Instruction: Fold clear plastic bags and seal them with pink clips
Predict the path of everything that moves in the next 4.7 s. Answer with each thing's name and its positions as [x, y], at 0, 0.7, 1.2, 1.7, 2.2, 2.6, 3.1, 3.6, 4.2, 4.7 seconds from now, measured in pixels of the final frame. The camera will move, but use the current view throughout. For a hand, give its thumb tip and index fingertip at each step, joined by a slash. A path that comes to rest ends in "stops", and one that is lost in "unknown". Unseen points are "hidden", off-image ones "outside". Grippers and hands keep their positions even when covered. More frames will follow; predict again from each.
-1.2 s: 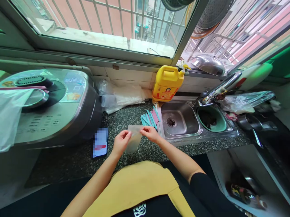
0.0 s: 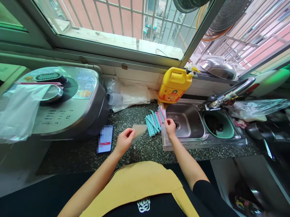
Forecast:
clear plastic bag: [138, 131] [141, 135] [139, 137] [128, 143] [132, 141] [133, 145] [134, 146] [134, 147] [134, 144] [133, 144]
pink sealing clip: [162, 115] [140, 127] [139, 128] [146, 124] [139, 137] [138, 137] [138, 137] stops
left hand: [135, 132]/[135, 134] [136, 138]/[137, 141] [132, 139]/[131, 135] [127, 137]/[132, 136] [129, 133]/[132, 141] [129, 133]/[131, 141] [130, 133]/[133, 138] stops
right hand: [165, 120]/[164, 121] [148, 135]/[147, 129] [147, 132]/[148, 130] [157, 130]/[157, 128] [148, 140]/[145, 135] [148, 140]/[143, 136] [148, 140]/[143, 136] [149, 141]/[144, 136] [149, 140]/[144, 136] [152, 141]/[148, 137]

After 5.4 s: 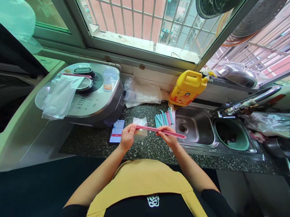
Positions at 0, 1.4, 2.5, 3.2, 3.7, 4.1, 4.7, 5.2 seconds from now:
clear plastic bag: [140, 130] [150, 130] [159, 131] [162, 129] [157, 130] [156, 129] [152, 128] [152, 126]
pink sealing clip: [159, 130] [158, 124] [174, 127] [174, 130] [172, 132] [167, 128] [165, 126] [164, 123]
left hand: [137, 124]/[139, 131] [147, 128]/[147, 132] [158, 126]/[155, 130] [162, 125]/[159, 129] [156, 125]/[153, 129] [153, 126]/[152, 129] [150, 124]/[146, 124] [148, 123]/[144, 125]
right hand: [159, 133]/[159, 131] [156, 125]/[157, 127] [175, 132]/[173, 129] [173, 134]/[172, 130] [171, 135]/[168, 132] [163, 133]/[164, 125] [162, 126]/[162, 127] [167, 131]/[165, 121]

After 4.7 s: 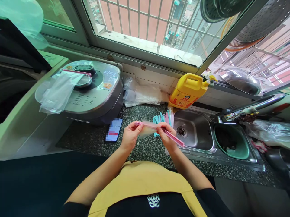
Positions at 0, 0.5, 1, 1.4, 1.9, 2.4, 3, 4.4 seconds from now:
clear plastic bag: [147, 128] [147, 127] [147, 131] [146, 132] [147, 131] [145, 131] [147, 132] [147, 135]
pink sealing clip: [159, 127] [158, 125] [149, 131] [147, 129] [148, 128] [146, 129] [147, 131] [148, 133]
left hand: [144, 125]/[141, 124] [143, 123]/[139, 125] [143, 127]/[142, 128] [144, 130]/[142, 129] [136, 130]/[136, 126] [132, 126]/[136, 123] [140, 133]/[139, 131] [144, 132]/[142, 133]
right hand: [157, 127]/[157, 128] [161, 133]/[160, 123] [158, 131]/[154, 127] [155, 131]/[153, 128] [155, 130]/[153, 127] [153, 131]/[151, 128] [153, 133]/[153, 130] [154, 135]/[155, 136]

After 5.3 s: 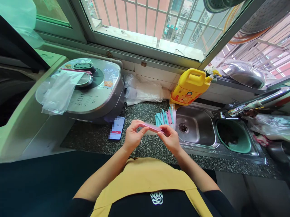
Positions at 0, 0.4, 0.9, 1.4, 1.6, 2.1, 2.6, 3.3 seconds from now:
clear plastic bag: [150, 131] [147, 130] [148, 134] [151, 129] [152, 124] [153, 124] [153, 117] [148, 124]
pink sealing clip: [151, 127] [149, 126] [154, 121] [156, 113] [158, 110] [154, 114] [157, 111] [153, 111]
left hand: [148, 127]/[146, 128] [146, 127]/[145, 125] [151, 131]/[150, 132] [148, 132]/[148, 135] [149, 137]/[149, 135] [143, 126]/[144, 109] [150, 112]/[148, 112] [146, 111]/[145, 112]
right hand: [157, 132]/[157, 130] [156, 132]/[156, 130] [155, 128]/[154, 124] [162, 116]/[161, 113] [164, 114]/[164, 111] [160, 118]/[160, 109] [155, 118]/[151, 118] [155, 131]/[154, 122]

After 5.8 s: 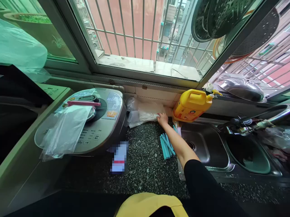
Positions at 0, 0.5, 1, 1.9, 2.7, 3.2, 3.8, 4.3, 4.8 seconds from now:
clear plastic bag: [149, 115] [148, 114] [159, 120] [166, 162] [160, 177] [148, 166] [144, 161] [143, 158] [159, 159]
right hand: [158, 117]/[157, 115] [160, 111]/[158, 112] [172, 122]/[172, 125] [172, 163]/[171, 161] [163, 177]/[164, 177] [168, 167]/[166, 169] [170, 167]/[168, 162] [172, 160]/[174, 160] [179, 149]/[180, 150]

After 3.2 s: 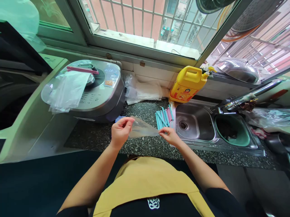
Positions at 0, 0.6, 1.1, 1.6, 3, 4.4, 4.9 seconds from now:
clear plastic bag: [142, 128] [138, 125] [138, 123] [152, 127] [151, 142] [159, 136] [159, 133]
left hand: [133, 120]/[135, 122] [119, 114]/[121, 116] [115, 113]/[116, 115] [132, 123]/[132, 125] [129, 116]/[132, 118] [159, 115]/[157, 115] [156, 114]/[155, 116]
right hand: [159, 133]/[158, 135] [161, 133]/[160, 129] [163, 128]/[166, 129] [170, 120]/[171, 122] [177, 109]/[174, 111] [156, 115]/[157, 118] [157, 112]/[157, 113]

